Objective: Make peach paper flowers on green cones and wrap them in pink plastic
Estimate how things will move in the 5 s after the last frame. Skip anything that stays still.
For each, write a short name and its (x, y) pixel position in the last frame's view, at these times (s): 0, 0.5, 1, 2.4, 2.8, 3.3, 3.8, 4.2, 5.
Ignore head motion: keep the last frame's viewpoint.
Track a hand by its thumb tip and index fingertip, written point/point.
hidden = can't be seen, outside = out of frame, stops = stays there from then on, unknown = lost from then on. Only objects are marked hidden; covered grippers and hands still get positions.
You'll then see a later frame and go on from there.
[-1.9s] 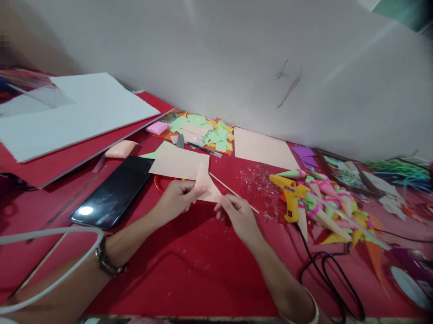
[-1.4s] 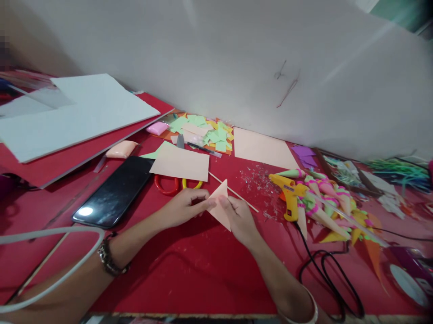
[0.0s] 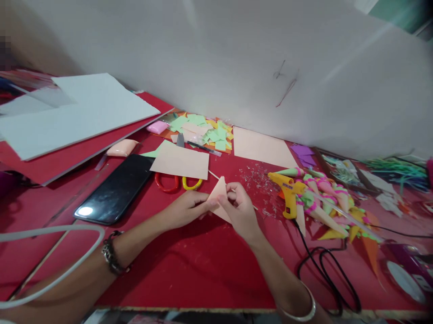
small folded peach paper triangle: (219, 198) (217, 194) (216, 192) (220, 199) (222, 210) (220, 196) (220, 191) (218, 188) (220, 186)
left hand: (217, 202)/(205, 216) (211, 192)/(204, 213) (212, 192)/(208, 211) (219, 208)/(213, 221) (219, 216)/(211, 229) (219, 207)/(216, 219) (219, 204)/(208, 220) (215, 199)/(198, 221) (212, 196)/(201, 218)
right hand: (221, 195)/(223, 193) (221, 200)/(213, 196) (216, 202)/(210, 205) (215, 202)/(218, 207) (221, 195)/(227, 211) (220, 196)/(219, 212) (221, 194)/(222, 212) (222, 195)/(218, 208) (227, 191)/(225, 199)

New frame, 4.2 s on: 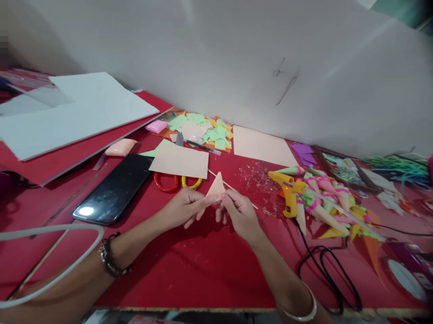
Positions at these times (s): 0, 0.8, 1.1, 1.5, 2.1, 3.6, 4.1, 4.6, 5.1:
small folded peach paper triangle: (217, 187) (219, 185) (222, 182) (226, 182) (227, 181) (218, 185) stops
peach paper sheet: (179, 160) (179, 160) (179, 160) (179, 160) (179, 160) (207, 166) (199, 227) (195, 219) (224, 249)
left hand: (214, 198)/(197, 221) (211, 195)/(200, 218) (214, 198)/(204, 216) (206, 191)/(202, 194) (202, 192)/(206, 184) (208, 192)/(222, 172) (197, 253)/(218, 261) (197, 268)/(229, 257) (208, 220)/(210, 183)
right hand: (221, 194)/(217, 208) (226, 190)/(224, 199) (230, 188)/(229, 195) (234, 186)/(233, 193) (234, 186)/(233, 191) (230, 185)/(243, 168) (262, 227)/(250, 224) (226, 251)/(218, 249) (252, 224)/(244, 224)

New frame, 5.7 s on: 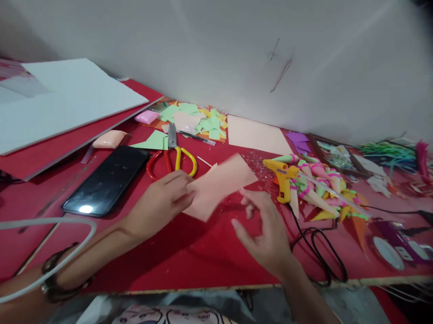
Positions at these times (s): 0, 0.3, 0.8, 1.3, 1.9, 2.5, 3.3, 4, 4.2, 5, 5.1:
peach paper sheet: (218, 186) (222, 200) (221, 215) (218, 213) (214, 207) stops
left hand: (195, 193)/(191, 196) (208, 225)/(211, 225) (208, 229)/(220, 208) (199, 229)/(211, 192) (207, 229)/(211, 192) (206, 230)/(210, 191) (206, 232)/(210, 192) (204, 233)/(209, 197) (204, 235)/(209, 198) (201, 240)/(213, 204) (200, 240)/(212, 205)
right hand: (239, 218)/(239, 194) (229, 222)/(216, 218) (244, 223)/(237, 224) (239, 223)/(234, 226) (217, 203)/(222, 207) (215, 201)/(221, 205) (215, 200)/(222, 205) (215, 199)/(221, 204) (214, 199)/(221, 204) (216, 202)/(217, 200) (215, 213)/(212, 211)

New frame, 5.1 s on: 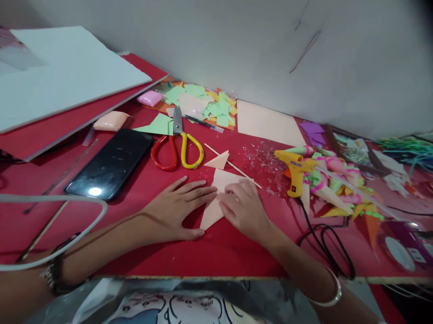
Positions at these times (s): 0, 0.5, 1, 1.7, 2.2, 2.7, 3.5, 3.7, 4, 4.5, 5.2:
peach paper sheet: (219, 197) (225, 196) (226, 194) (229, 195) (216, 254) (211, 223) (212, 205) (212, 205) (211, 204) (207, 207) (209, 208)
left hand: (206, 230)/(219, 195) (204, 230)/(219, 195) (203, 229)/(218, 194) (216, 208)/(219, 199) (210, 198)/(214, 193) (193, 225)/(199, 228) (192, 216)/(184, 213) (188, 213)/(200, 203) (181, 219)/(202, 223) (156, 214)/(183, 223) (151, 218)/(180, 224)
right hand: (221, 204)/(218, 202) (234, 238)/(224, 219) (257, 212)/(252, 197) (244, 199)/(238, 182) (240, 240)/(227, 226) (223, 231)/(212, 223) (217, 216)/(220, 218) (216, 215)/(221, 220) (217, 214)/(217, 214) (226, 228)/(203, 224) (236, 219)/(224, 204)

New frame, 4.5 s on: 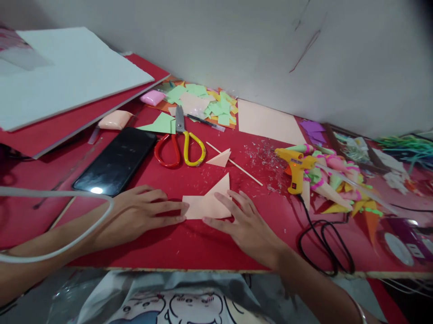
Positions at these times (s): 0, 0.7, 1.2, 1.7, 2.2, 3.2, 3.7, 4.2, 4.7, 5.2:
peach paper sheet: (210, 203) (212, 203) (217, 204) (237, 211) (236, 214) (234, 214) (231, 217) (231, 216) (231, 216) (222, 217)
peach paper strip: hidden hidden hidden hidden hidden (246, 211) (252, 213) (262, 228) (280, 244) (255, 190)
left hand: (160, 210)/(186, 219) (156, 213)/(184, 220) (189, 218)/(213, 205) (213, 204)/(217, 202) (213, 204)/(223, 194) (211, 204)/(226, 191) (211, 205)/(227, 192) (210, 204)/(226, 191) (210, 204)/(226, 192) (237, 189)/(238, 188)
right hand: (228, 224)/(206, 220) (238, 214)/(227, 200) (235, 212)/(226, 218) (245, 186)/(237, 190) (241, 196)/(236, 192) (244, 206)/(242, 201) (252, 217)/(245, 218) (264, 232)/(255, 232) (287, 243)/(279, 243) (259, 190)/(248, 190)

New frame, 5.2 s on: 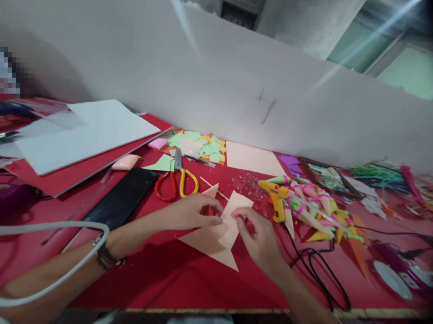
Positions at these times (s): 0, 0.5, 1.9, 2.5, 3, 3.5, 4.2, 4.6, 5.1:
peach paper sheet: (210, 244) (210, 242) (210, 227) (208, 245) (207, 239) (209, 229) stops
peach paper strip: (233, 216) (197, 151) (185, 144) stops
left hand: (222, 217)/(224, 217) (197, 154)/(195, 158) (203, 202)/(224, 195) (196, 244)/(203, 244) unknown
right hand: (240, 218)/(232, 218) (213, 234)/(212, 208) (226, 230)/(221, 231) (232, 257)/(223, 257) (225, 256)/(215, 253) (229, 243)/(221, 245) (226, 229)/(230, 241) (226, 230)/(230, 240) (226, 230)/(224, 229)

